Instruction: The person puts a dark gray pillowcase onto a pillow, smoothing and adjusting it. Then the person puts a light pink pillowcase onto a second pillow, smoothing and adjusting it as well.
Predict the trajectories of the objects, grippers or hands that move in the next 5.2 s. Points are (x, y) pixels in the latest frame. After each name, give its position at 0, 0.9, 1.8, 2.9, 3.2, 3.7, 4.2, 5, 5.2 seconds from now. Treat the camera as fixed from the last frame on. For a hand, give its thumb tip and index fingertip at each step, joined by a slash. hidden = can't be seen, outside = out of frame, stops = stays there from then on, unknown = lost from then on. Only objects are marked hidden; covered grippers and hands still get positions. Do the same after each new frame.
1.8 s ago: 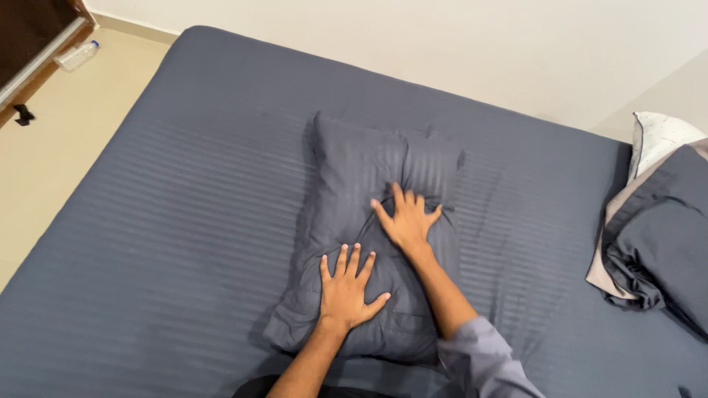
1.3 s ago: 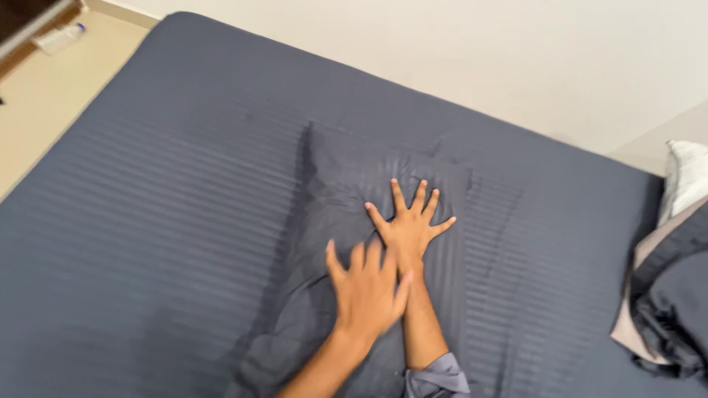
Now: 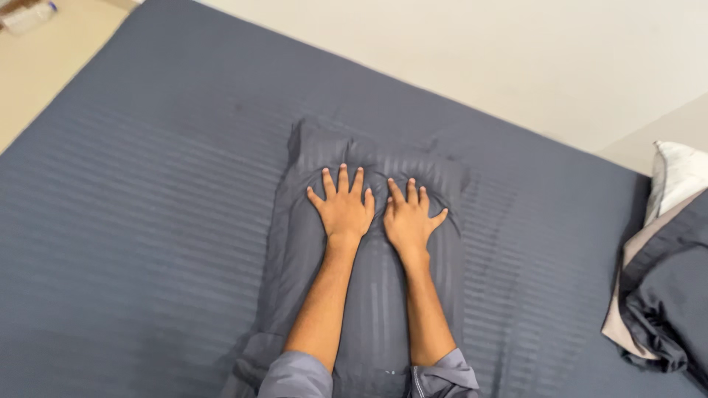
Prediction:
dark gray pillow: (365, 271) (376, 269) (455, 337) outside outside outside stops
white dotted pillow: (677, 177) (677, 177) (677, 177) (677, 177) (677, 177) (677, 177) (673, 183) (658, 301) outside
light pink pillowcase: (619, 287) (619, 287) (619, 287) (619, 287) (619, 287) (619, 287) (617, 250) (545, 223) (398, 242)
dark gray empty pillowcase: (668, 287) (668, 287) (668, 287) (668, 287) (668, 287) (668, 287) (675, 285) (502, 293) (389, 329)
left hand: (367, 192)/(357, 169) (343, 356)/(284, 285) outside/(402, 326) outside outside/(599, 383) (464, 363)/(504, 297) (461, 356)/(502, 292) (400, 286)/(378, 272) (314, 323)/(305, 306)
right hand: (390, 206)/(392, 185) (423, 376)/(470, 331) outside/(546, 394) outside outside outside (626, 301)/(661, 292) (451, 335)/(457, 308) outside/(331, 391)

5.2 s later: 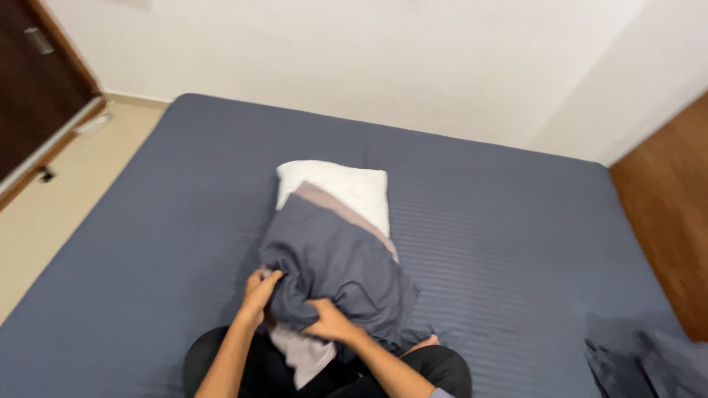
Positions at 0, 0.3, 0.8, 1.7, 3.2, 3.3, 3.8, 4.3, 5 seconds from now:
white dotted pillow: (337, 205) (246, 272) (246, 272) (326, 225) (304, 309) stops
light pink pillowcase: (332, 210) (317, 275) (384, 261) (293, 242) (227, 274) (224, 273) (214, 272) (207, 274) (223, 263)
dark gray empty pillowcase: (337, 271) (324, 271) (412, 263) (519, 267) stops
left hand: (282, 268)/(278, 267) (266, 265)/(270, 263) (315, 200)/(331, 206) (296, 264)/(264, 244) (266, 280)/(271, 276) (279, 289)/(272, 276) (273, 287)/(266, 284) (253, 296)/(255, 290) (250, 288)/(257, 292)
right hand: (300, 327)/(297, 310) (341, 303)/(343, 283) (454, 268)/(452, 249) (365, 262)/(374, 256) (314, 280)/(310, 256) (307, 272)/(300, 244) (289, 277)/(267, 266) (263, 282)/(256, 277) (268, 294)/(276, 284)

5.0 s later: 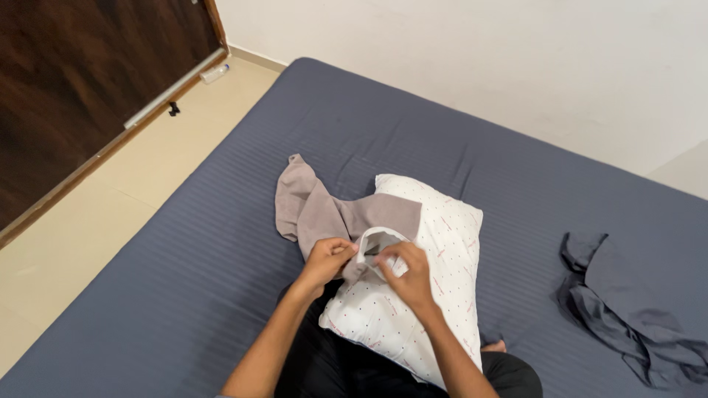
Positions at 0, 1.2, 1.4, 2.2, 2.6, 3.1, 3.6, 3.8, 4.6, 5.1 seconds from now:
light pink pillowcase: (337, 219) (332, 219) (333, 220) (320, 220) (306, 241) (472, 100) (438, 208) (435, 224) (453, 167) (433, 189)
left hand: (357, 247)/(359, 253) (364, 269)/(366, 266) (360, 265)/(358, 263) (281, 265)/(280, 251) (213, 272)/(208, 260) (375, 111)/(366, 85) (376, 235)/(364, 219) (362, 267)/(363, 247) (388, 194)/(385, 181) (387, 224)/(383, 220)
right hand: (378, 257)/(387, 250) (375, 271)/(375, 266) (375, 254)/(372, 234) (388, 227)/(385, 207) (396, 274)/(376, 265) (545, 182)/(550, 173) (477, 293)/(481, 288) (476, 324)/(476, 317) (518, 236)/(527, 227) (391, 247)/(407, 246)

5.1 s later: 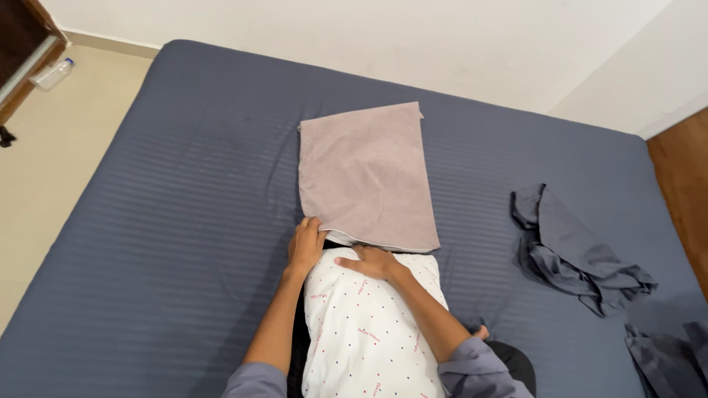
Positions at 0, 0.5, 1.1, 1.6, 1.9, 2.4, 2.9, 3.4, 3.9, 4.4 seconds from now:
white dotted pillow: (371, 326) (380, 327) (375, 317) (382, 325) (382, 325) (375, 316) (377, 318) (372, 312) (381, 310) (380, 321)
light pink pillowcase: (367, 179) (359, 177) (359, 175) (361, 189) (363, 191) (368, 190) (371, 189) (366, 186) (367, 187) (373, 196)
left hand: (326, 231)/(320, 227) (331, 238)/(310, 237) (338, 240)/(329, 242) (333, 260)/(326, 255) (376, 263)/(357, 238) (413, 266)/(412, 255) (396, 237)/(401, 232) (308, 238)/(298, 231) (316, 238)/(313, 218) (331, 268)/(325, 243)
right hand: (337, 262)/(354, 249) (370, 265)/(389, 244) (348, 250)/(364, 235) (429, 251)/(436, 238) (429, 254)/(431, 250) (428, 252)/(427, 244) (429, 272)/(438, 262) (428, 270)/(434, 259) (314, 336)/(313, 308) (339, 300)/(337, 280)

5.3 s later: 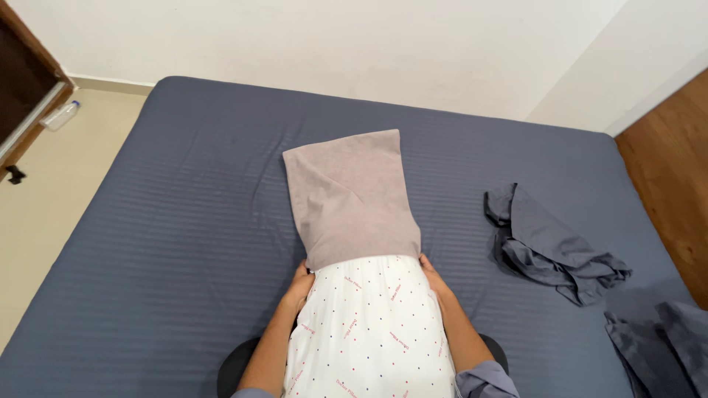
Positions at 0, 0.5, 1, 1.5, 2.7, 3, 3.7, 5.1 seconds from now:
white dotted pillow: (368, 315) (374, 318) (366, 329) (367, 316) (362, 300) (362, 313) (363, 315) (363, 309)
light pink pillowcase: (352, 201) (359, 210) (356, 223) (358, 214) (352, 205) (351, 213) (352, 213) (346, 215)
left hand: (321, 270)/(319, 254) (308, 290)/(296, 272) (313, 295)/(299, 281) (320, 287)/(312, 274) (304, 276)/(296, 261) (303, 274)/(305, 275) (308, 273)/(312, 258) (326, 265)/(311, 274)
right hand: (404, 256)/(405, 247) (436, 272)/(448, 260) (422, 296)/(423, 278) (418, 274)/(426, 260) (424, 263)/(430, 240) (417, 276)/(413, 273) (409, 280)/(419, 267) (391, 255)/(392, 247)

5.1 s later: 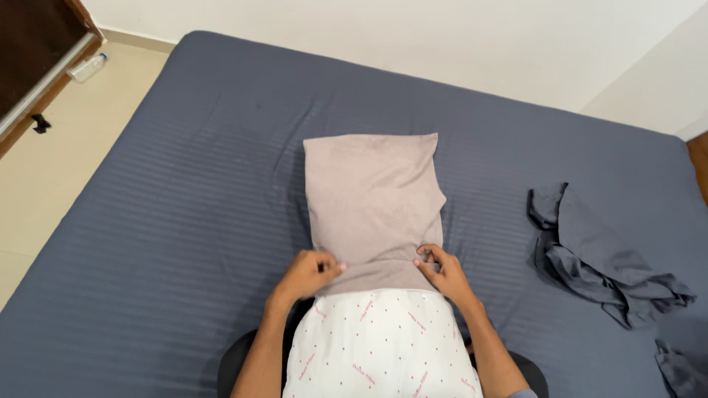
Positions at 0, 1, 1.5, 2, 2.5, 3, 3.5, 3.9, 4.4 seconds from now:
white dotted pillow: (378, 315) (377, 319) (379, 320) (375, 325) (374, 326) (376, 322) (378, 296) (378, 292) (379, 298)
light pink pillowcase: (373, 213) (375, 219) (373, 220) (370, 227) (369, 232) (374, 229) (382, 206) stops
left hand: (345, 266)/(328, 272) (336, 256)/(329, 252) (317, 240)/(313, 248) (321, 259)/(314, 255) (337, 271)/(336, 270) (316, 247)/(312, 257) (314, 238)/(314, 225) (317, 243)/(321, 228) (335, 249)/(338, 243)
right hand: (415, 262)/(418, 254) (426, 258)/(427, 261) (439, 247)/(440, 251) (443, 273)/(442, 275) (427, 261)/(428, 259) (437, 259)/(438, 264) (454, 235)/(450, 242) (441, 255)/(443, 240) (425, 259)/(424, 250)

